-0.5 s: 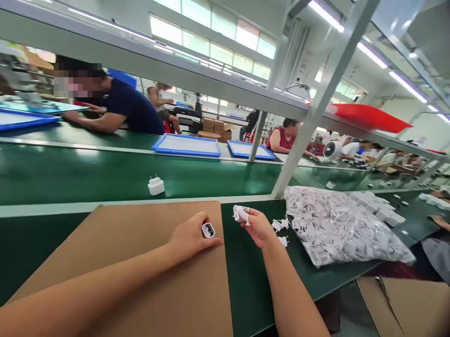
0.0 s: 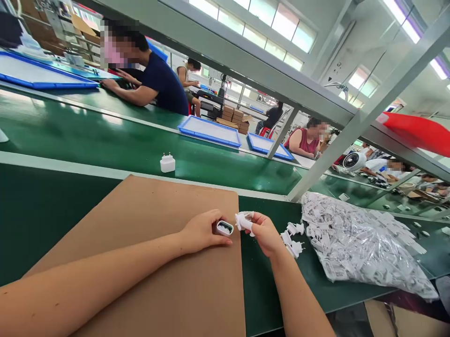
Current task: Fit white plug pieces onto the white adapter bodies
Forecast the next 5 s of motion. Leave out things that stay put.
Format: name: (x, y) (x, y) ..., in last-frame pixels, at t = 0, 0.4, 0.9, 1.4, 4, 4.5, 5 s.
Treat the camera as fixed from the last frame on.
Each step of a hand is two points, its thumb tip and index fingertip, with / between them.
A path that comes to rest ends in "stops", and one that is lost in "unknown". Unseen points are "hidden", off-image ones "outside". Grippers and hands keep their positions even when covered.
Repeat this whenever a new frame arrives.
white adapter body: (224, 227) (221, 227) (223, 231) (224, 229) (217, 176) stops
white two-pin plug piece: (240, 221) (218, 221) (212, 227) (206, 225) hidden hidden hidden
left hand: (233, 243)/(226, 225) (225, 241)/(233, 219) (231, 242)/(234, 229) (232, 239)/(229, 236) unknown
right hand: (240, 223)/(238, 216) (239, 224)/(237, 218) (236, 228)/(230, 220) (238, 234)/(230, 235) (235, 228)/(236, 203) (236, 232)/(235, 204) (239, 233)/(235, 207)

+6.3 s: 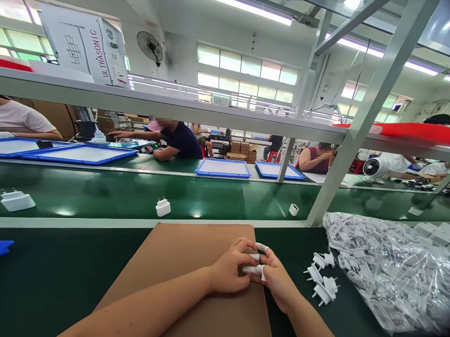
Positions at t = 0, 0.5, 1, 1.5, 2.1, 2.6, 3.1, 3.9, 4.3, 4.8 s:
white adapter body: (293, 210) (293, 210) (293, 210) (293, 210) (293, 210) (293, 210) (293, 210) (243, 206) (257, 247) (230, 268)
white two-pin plug piece: hidden hidden hidden hidden hidden hidden (274, 252) (271, 250) (268, 248) (255, 258)
left hand: (247, 278)/(259, 271) (255, 279)/(257, 270) (256, 282)/(254, 272) (255, 272)/(250, 275) (252, 270)/(248, 270) (254, 269)/(249, 270) (254, 268)/(251, 267) (237, 206)/(233, 208) (245, 248)/(247, 241) (243, 274)/(245, 263)
right hand: (254, 270)/(252, 245) (256, 272)/(251, 246) (257, 271)/(252, 246) (300, 257)/(301, 246) (276, 257)/(271, 245) (272, 260)/(276, 244) (276, 263)/(272, 246) (270, 259)/(267, 243) (261, 252)/(268, 238) (252, 258)/(254, 249)

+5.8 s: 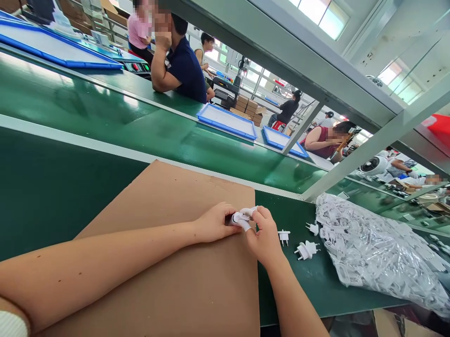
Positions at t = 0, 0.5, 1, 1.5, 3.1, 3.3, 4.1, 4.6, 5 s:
white adapter body: (236, 220) (237, 222) (237, 218) (245, 218) (174, 122) stops
white two-pin plug piece: (243, 215) (241, 216) (241, 214) (247, 213) (177, 110) stops
left hand: (242, 228)/(237, 225) (243, 230)/(234, 228) (244, 234)/(233, 228) (244, 229)/(237, 226) (252, 218)/(256, 217) (248, 225)/(251, 223) (241, 218)/(249, 215) (246, 220)/(256, 220) (248, 219)/(250, 221)
right hand: (249, 225)/(242, 218) (253, 225)/(247, 226) (253, 224)/(245, 226) (252, 225)/(247, 225) (257, 213)/(239, 219) (258, 198)/(242, 221) (241, 198)/(231, 210) (253, 209)/(241, 216) (253, 206)/(241, 216)

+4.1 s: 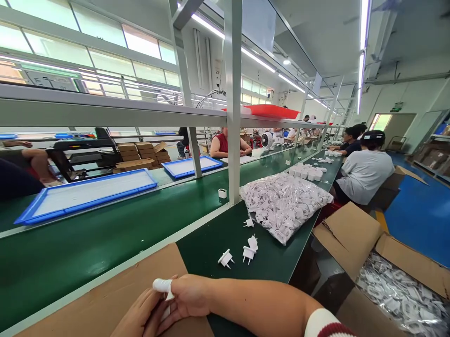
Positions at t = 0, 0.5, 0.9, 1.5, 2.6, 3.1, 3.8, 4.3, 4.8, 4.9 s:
white adapter body: (222, 194) (222, 194) (222, 194) (222, 194) (222, 194) (222, 194) (145, 226) (159, 303) (145, 313) (143, 313)
white two-pin plug piece: (226, 258) (226, 258) (226, 258) (226, 258) (168, 279) (165, 271) (172, 260) (152, 288) (107, 332) (100, 335)
left hand: (162, 300)/(174, 283) (163, 301)/(179, 284) (162, 300)/(171, 295) (160, 304)/(165, 297) (163, 294)/(163, 283) (153, 283)/(150, 276) (152, 227)/(153, 226) (168, 312)/(171, 282) (166, 309)/(161, 312) (166, 308)/(162, 312)
right hand: (145, 280)/(140, 308) (144, 295)/(147, 309) (147, 289)/(148, 309) (150, 277)/(156, 307) (166, 299)/(171, 270) (167, 275)/(171, 270) (181, 258)/(193, 251) (168, 278)/(168, 266) (176, 291)/(166, 303) (174, 291)/(165, 304)

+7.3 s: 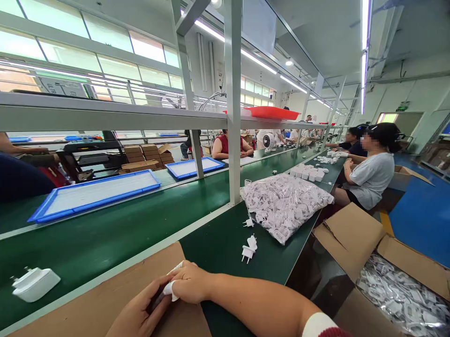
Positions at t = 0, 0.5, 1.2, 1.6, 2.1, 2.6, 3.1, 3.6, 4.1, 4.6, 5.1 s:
white adapter body: hidden hidden hidden hidden (210, 206) (210, 206) (210, 206) (210, 206) (210, 206) (210, 206) (181, 215)
white two-pin plug piece: (249, 223) (249, 223) (249, 223) (249, 223) (249, 223) (249, 223) (249, 223) (250, 221) (232, 232) (208, 247) (202, 245)
left hand: (168, 293)/(175, 279) (166, 293)/(178, 282) (166, 295)/(177, 281) (166, 295)/(176, 285) (165, 295)/(176, 285) (166, 295)/(176, 287) (165, 295)/(174, 280) (172, 287)/(173, 286) (173, 288)/(173, 285) (174, 270)/(173, 270) (181, 217)/(172, 216)
right hand: (166, 292)/(167, 305) (167, 293)/(166, 309) (166, 299)/(172, 311) (166, 299)/(173, 309) (165, 300)/(171, 309) (165, 301)/(173, 309) (168, 297)/(172, 305) (235, 245)/(231, 229) (235, 239)/(234, 224) (213, 258)/(207, 243) (203, 257)/(202, 248)

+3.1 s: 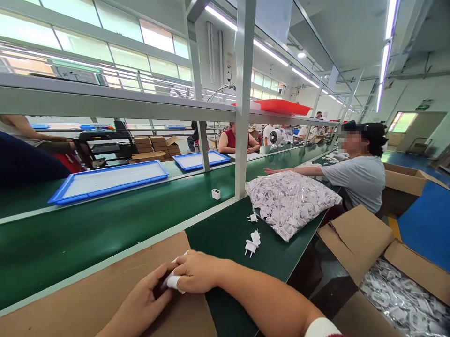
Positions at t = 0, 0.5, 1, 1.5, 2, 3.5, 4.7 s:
white adapter body: (216, 194) (216, 194) (216, 194) (216, 194) (188, 207) (97, 317) (102, 320)
white two-pin plug piece: (253, 217) (255, 216) (237, 226) (214, 239) (208, 236) (172, 266) (168, 269)
left hand: (171, 281)/(180, 268) (178, 274)/(179, 273) (179, 275)/(178, 272) (180, 258)/(179, 258) (187, 208)/(178, 206) (176, 290)/(177, 270) (178, 283)/(173, 283)
right hand: (174, 283)/(177, 291) (239, 239)/(236, 223) (239, 233)/(238, 218) (217, 250)/(212, 235) (207, 248)/(207, 239) (169, 270)/(175, 263) (188, 267)/(177, 274)

